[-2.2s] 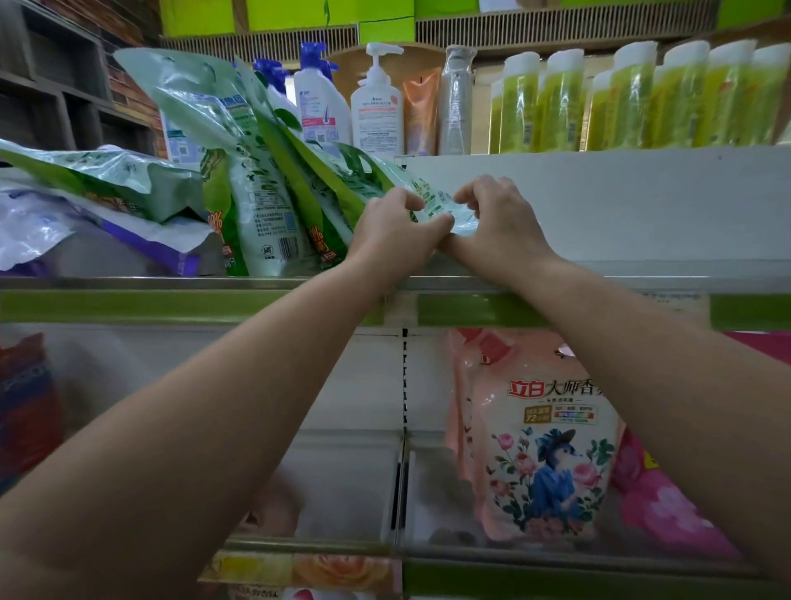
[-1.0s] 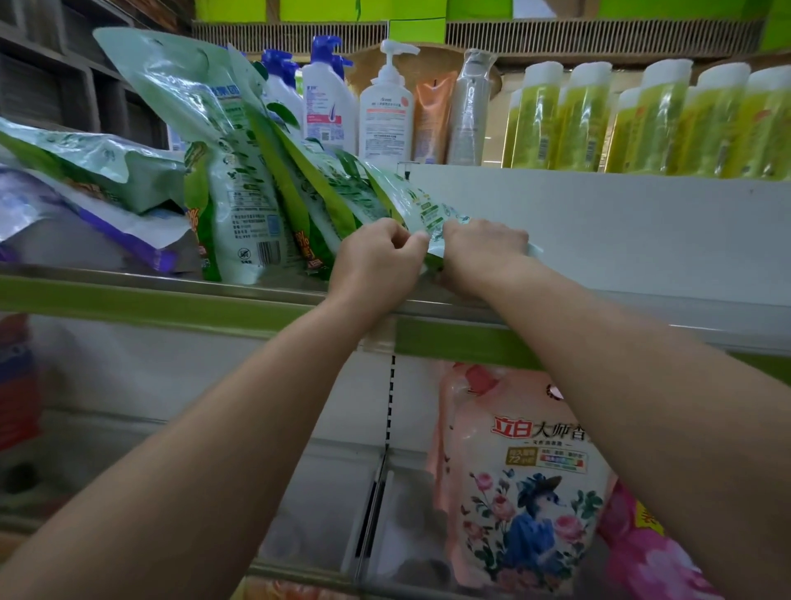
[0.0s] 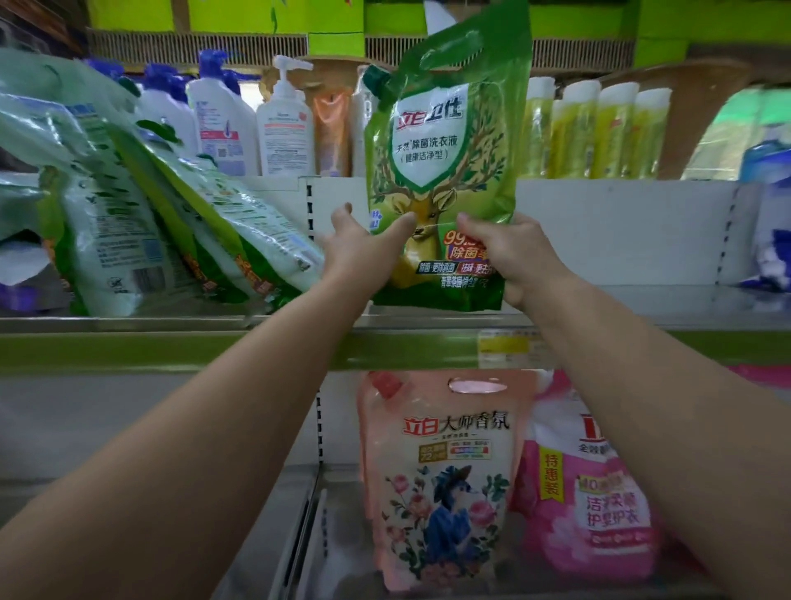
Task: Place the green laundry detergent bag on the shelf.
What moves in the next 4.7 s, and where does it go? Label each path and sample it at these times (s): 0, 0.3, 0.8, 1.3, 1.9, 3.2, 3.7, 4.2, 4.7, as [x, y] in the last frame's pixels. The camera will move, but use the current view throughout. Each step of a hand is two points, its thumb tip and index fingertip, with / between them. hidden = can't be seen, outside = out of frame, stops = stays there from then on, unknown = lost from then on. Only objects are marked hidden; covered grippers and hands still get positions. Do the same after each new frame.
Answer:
green laundry detergent pouch: [442, 176] [469, 181] [473, 181] [469, 180] [469, 186] [651, 190] [648, 193] [642, 201] [641, 201]
left hand: [412, 210]/[348, 200] [471, 221]/[422, 244] [486, 255]/[431, 240] [496, 258]/[420, 235] [474, 250]/[414, 235] [675, 241]/[598, 219] [666, 241]/[610, 219] [664, 242]/[598, 237] [647, 234]/[601, 202]
right hand: [451, 220]/[457, 216] [484, 219]/[481, 231] [501, 204]/[503, 228] [470, 231]/[523, 223] [473, 245]/[514, 232] [677, 237]/[694, 224] [675, 229]/[693, 220] [682, 226]/[689, 230] [697, 221]/[724, 202]

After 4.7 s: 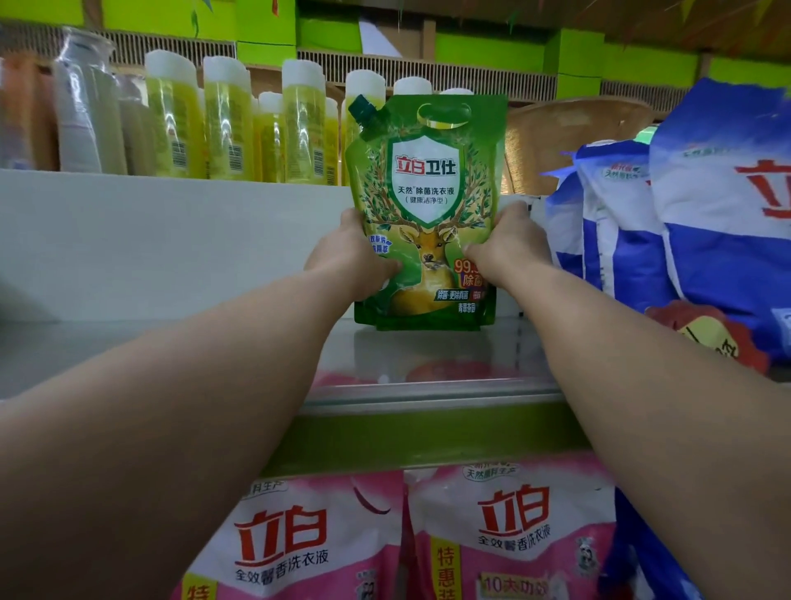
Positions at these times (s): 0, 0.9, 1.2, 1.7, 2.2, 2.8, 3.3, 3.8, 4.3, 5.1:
green laundry detergent pouch: outside outside outside outside outside outside outside outside outside [94, 222]
left hand: [401, 256]/[357, 214] [401, 288]/[359, 253] [365, 283]/[327, 284] [159, 284]/[121, 285] outside outside outside outside outside outside
right hand: [467, 241]/[500, 218] [488, 267]/[504, 234] [433, 261]/[449, 259] [221, 278]/[239, 291] outside/[2, 307] outside outside outside outside [61, 224]/[52, 259]

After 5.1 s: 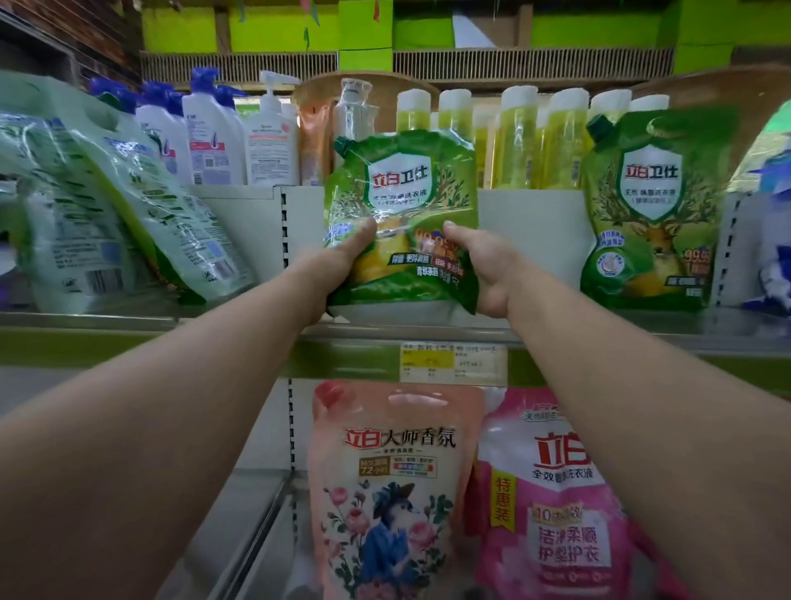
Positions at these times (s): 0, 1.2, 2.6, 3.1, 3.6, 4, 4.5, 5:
green laundry detergent pouch: [402, 223] [577, 202] [673, 199] [673, 199] [676, 198] [687, 197] [680, 205] [680, 205]
left hand: [382, 219]/[357, 265] [601, 258]/[532, 249] [706, 305]/[607, 229] [710, 300]/[604, 245] [714, 293]/[608, 258] [676, 239]/[597, 238] [623, 231]/[601, 265] [410, 240]/[393, 255]
right hand: [434, 225]/[421, 249] [648, 212]/[642, 238] [741, 217]/outside [721, 226]/outside [716, 231]/outside [729, 224]/[778, 202] [638, 220]/[655, 221] [441, 239]/[457, 241]

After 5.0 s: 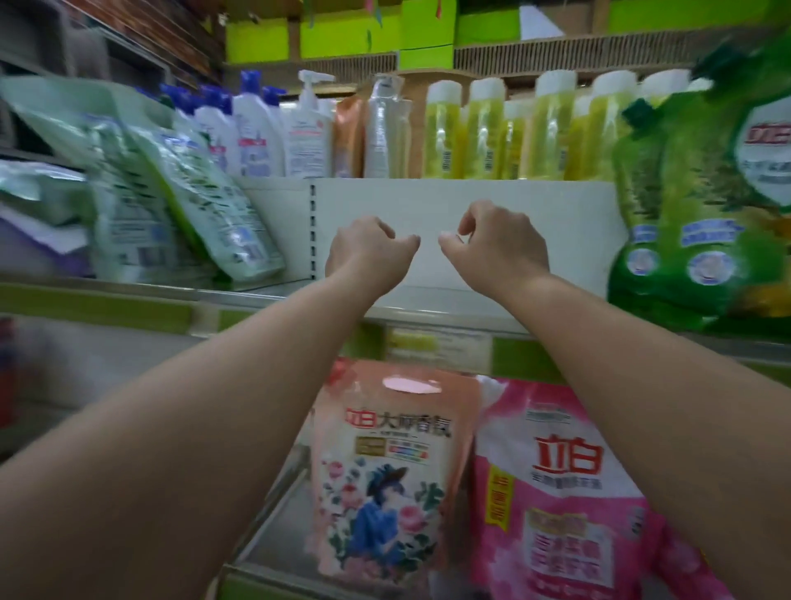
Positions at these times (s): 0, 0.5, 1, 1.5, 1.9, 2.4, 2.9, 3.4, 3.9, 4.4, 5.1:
green laundry detergent pouch: [210, 204] [210, 204] [208, 193] [208, 190] [259, 181] [291, 180] [359, 186] [394, 191] [481, 189] [751, 157] [790, 191]
left hand: [414, 228]/[398, 243] [262, 219]/[246, 232] [179, 224]/[182, 222] [199, 202]/[191, 221] [194, 210]/[188, 222] [221, 177]/[219, 212] [306, 235]/[324, 240] [375, 239]/[362, 233] [471, 231]/[447, 228] [738, 220]/[678, 223] outside/[684, 230]
right hand: [445, 227]/[462, 230] [269, 233]/[305, 223] [222, 222]/[245, 205] [215, 220]/[218, 229] [250, 220]/[264, 215] [306, 198]/[309, 218] [392, 202]/[385, 225] [385, 220]/[447, 222] [514, 216]/[564, 190] outside outside

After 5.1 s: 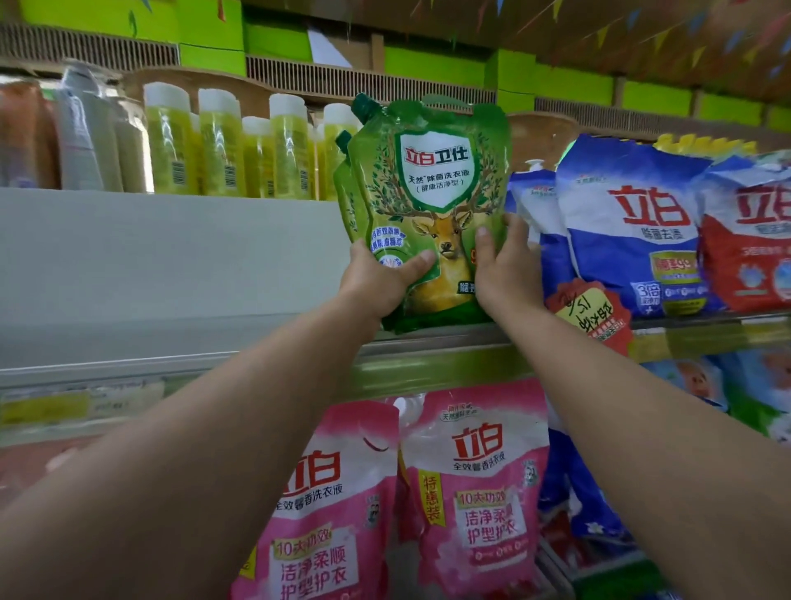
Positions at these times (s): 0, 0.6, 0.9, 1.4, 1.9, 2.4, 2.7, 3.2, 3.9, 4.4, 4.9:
left hand: [438, 246]/[379, 245] [454, 275]/[362, 193] [460, 307]/[365, 200] [453, 298]/[365, 199] [457, 300]/[365, 204] [407, 214]/[377, 232] [401, 211]/[371, 226] [388, 205]/[375, 233] [379, 205]/[375, 232] [398, 226]/[363, 221] [336, 241]/[331, 255]
right hand: [482, 225]/[500, 213] [486, 231]/[492, 190] [465, 231]/[491, 190] [446, 227]/[480, 192] [450, 231]/[484, 197] [466, 225]/[504, 191] [469, 222]/[511, 192] [478, 219]/[511, 202] [501, 224]/[518, 216] [461, 243]/[471, 241] [360, 243]/[362, 237]

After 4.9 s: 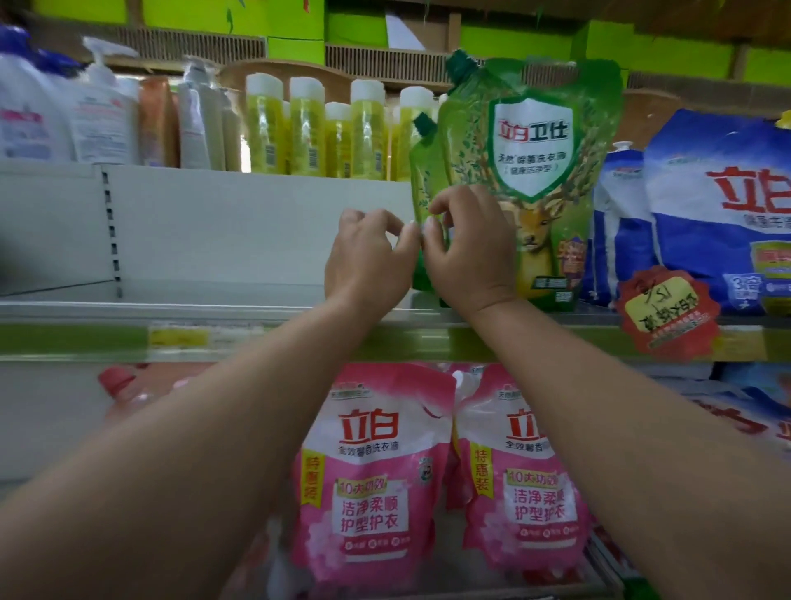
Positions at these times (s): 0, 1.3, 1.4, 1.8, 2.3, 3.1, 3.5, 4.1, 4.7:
green laundry detergent pouch: hidden outside outside outside outside outside [74, 164] [164, 177] [241, 182]
left hand: [411, 216]/[406, 229] outside outside outside outside [46, 244]/[19, 206] [104, 260]/[117, 200] [147, 211]/[119, 215] [226, 248]/[183, 218]
right hand: [433, 218]/[436, 213] outside outside outside outside outside/[54, 194] [64, 175]/[151, 193] [200, 181]/[222, 199] [292, 163]/[310, 213]

